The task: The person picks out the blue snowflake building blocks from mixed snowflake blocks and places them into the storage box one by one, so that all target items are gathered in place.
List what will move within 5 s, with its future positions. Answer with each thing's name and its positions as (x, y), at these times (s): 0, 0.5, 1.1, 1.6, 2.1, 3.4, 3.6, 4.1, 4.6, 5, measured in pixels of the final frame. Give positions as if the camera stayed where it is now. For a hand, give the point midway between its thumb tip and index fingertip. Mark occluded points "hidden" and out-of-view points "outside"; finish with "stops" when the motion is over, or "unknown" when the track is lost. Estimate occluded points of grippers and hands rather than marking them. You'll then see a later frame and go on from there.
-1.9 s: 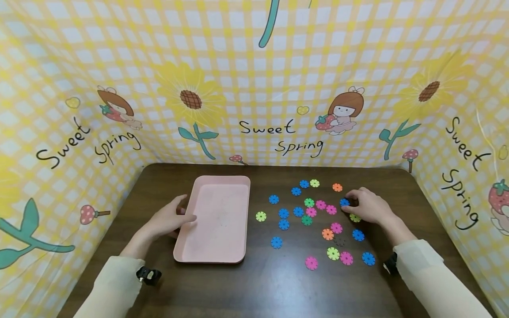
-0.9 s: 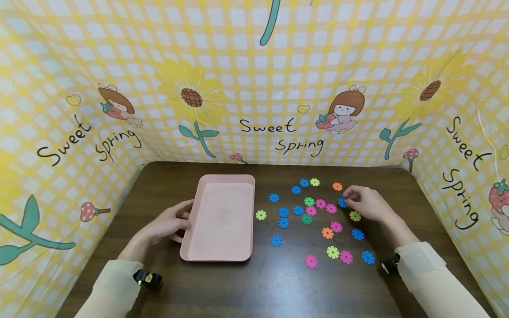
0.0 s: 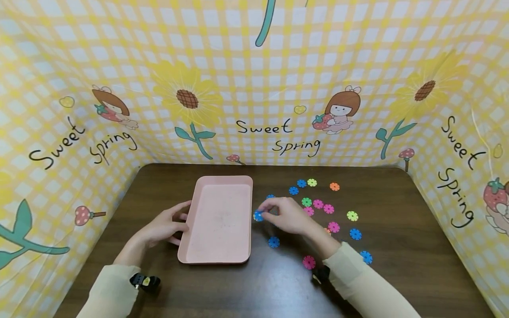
blue snowflake block: (258, 216) (222, 226) (208, 240) stops
right hand: (251, 213) (215, 223) (202, 237) (205, 231) (224, 222) (263, 240) (265, 241) (265, 242) (262, 241) (257, 235)

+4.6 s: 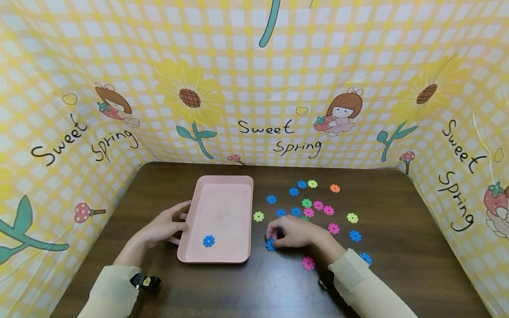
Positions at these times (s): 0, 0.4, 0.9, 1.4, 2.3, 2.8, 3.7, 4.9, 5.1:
blue snowflake block: (270, 245) (265, 241) (244, 224) (222, 218) (212, 227) stops
right hand: (262, 242) (257, 235) (237, 221) (217, 216) (208, 223) (220, 215) (258, 217) (270, 228) (268, 226)

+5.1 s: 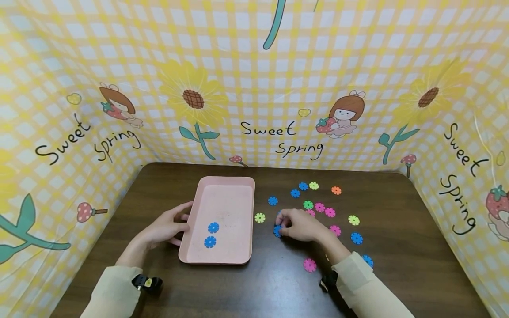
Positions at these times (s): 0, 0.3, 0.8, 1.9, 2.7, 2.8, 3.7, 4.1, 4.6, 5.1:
blue snowflake block: (278, 231) (271, 225) (246, 216) (217, 218) stops
right hand: (269, 227) (263, 222) (238, 214) (209, 215) (227, 209) (233, 207) (272, 211) (272, 215) (272, 214) (265, 208)

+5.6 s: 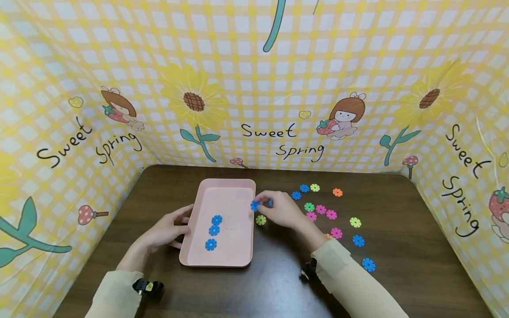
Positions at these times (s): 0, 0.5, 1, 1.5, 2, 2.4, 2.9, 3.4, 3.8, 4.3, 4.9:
blue snowflake block: (255, 205) (231, 207) (224, 208) stops
blue snowflake block: (271, 203) (271, 203) (271, 203) (271, 203) (271, 203) (271, 203) (271, 203) (273, 202) (273, 202) (271, 201) (257, 191)
right hand: (247, 204) (225, 205) (216, 206) (219, 204) (235, 194) (253, 191) (262, 198) (264, 203) (264, 202) (261, 200) (247, 191)

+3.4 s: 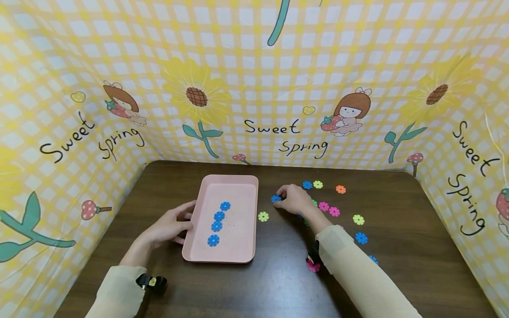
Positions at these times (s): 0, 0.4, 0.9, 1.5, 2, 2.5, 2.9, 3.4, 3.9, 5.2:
blue snowflake block: (276, 199) (276, 199) (274, 198) (259, 188) (233, 193) (225, 196) stops
right hand: (267, 199) (267, 199) (264, 197) (250, 188) (224, 192) (216, 196) (219, 198) (244, 193) (276, 188) (289, 192)

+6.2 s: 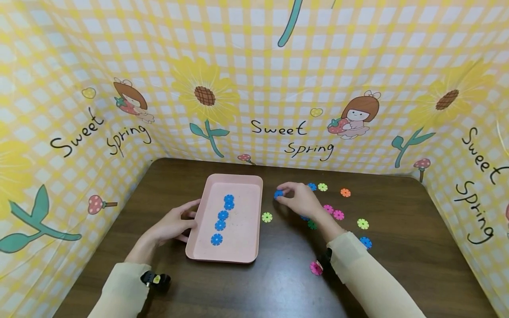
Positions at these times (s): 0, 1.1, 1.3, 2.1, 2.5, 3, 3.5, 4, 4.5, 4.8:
blue snowflake block: (278, 194) (241, 240) stops
blue snowflake block: (312, 186) (312, 186) (312, 186) (312, 186) (312, 186) (312, 186) (312, 186) (311, 187) (308, 188) (302, 191)
right hand: (268, 193) (232, 241) (232, 242) (257, 205) (282, 192) (300, 186) (303, 186) (302, 187) (298, 187) (293, 189)

